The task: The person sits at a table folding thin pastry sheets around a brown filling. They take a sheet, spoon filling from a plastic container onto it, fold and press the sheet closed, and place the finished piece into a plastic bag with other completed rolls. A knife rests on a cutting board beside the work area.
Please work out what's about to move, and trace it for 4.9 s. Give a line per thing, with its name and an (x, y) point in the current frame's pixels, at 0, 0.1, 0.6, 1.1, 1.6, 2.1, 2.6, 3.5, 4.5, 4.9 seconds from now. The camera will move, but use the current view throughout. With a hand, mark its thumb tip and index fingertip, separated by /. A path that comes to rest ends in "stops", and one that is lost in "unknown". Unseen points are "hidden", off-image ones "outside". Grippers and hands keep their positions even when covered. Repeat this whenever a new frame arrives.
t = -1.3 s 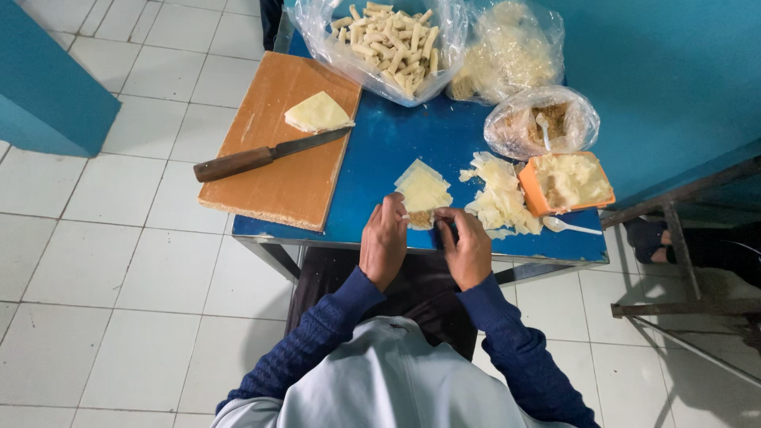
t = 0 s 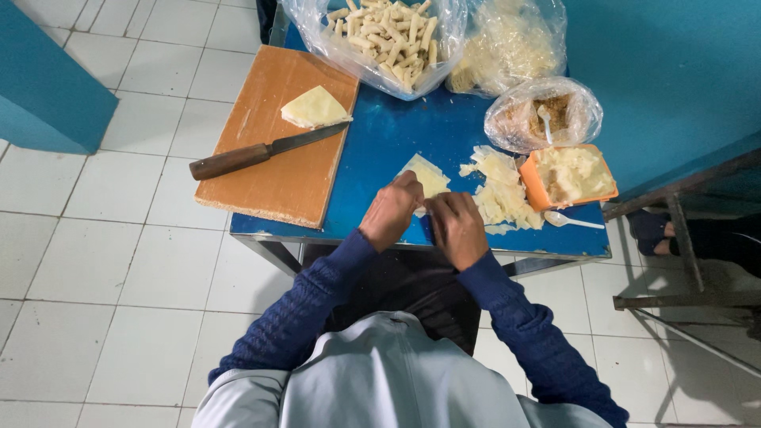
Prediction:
thin pastry sheet with brown filling: (424, 197) (424, 197) (424, 197) (420, 202) (422, 202) (420, 201) (420, 200) (421, 197) (446, 174) hidden
left hand: (418, 200)/(419, 199) (419, 209)/(417, 205) (417, 199)/(417, 198) (403, 201)/(409, 190) (419, 209)/(418, 198) (411, 208)/(409, 189) (412, 207)/(405, 202) (407, 214)/(411, 200) (416, 205)/(410, 187) (408, 197)/(403, 190)
right hand: (434, 212)/(430, 202) (431, 213)/(431, 204) (425, 209)/(428, 202) (425, 208)/(429, 203) (426, 203)/(428, 199) (430, 205)/(429, 196) (437, 208)/(431, 196) (453, 205)/(432, 178) (450, 171)/(440, 162) (519, 70)/(513, 51)

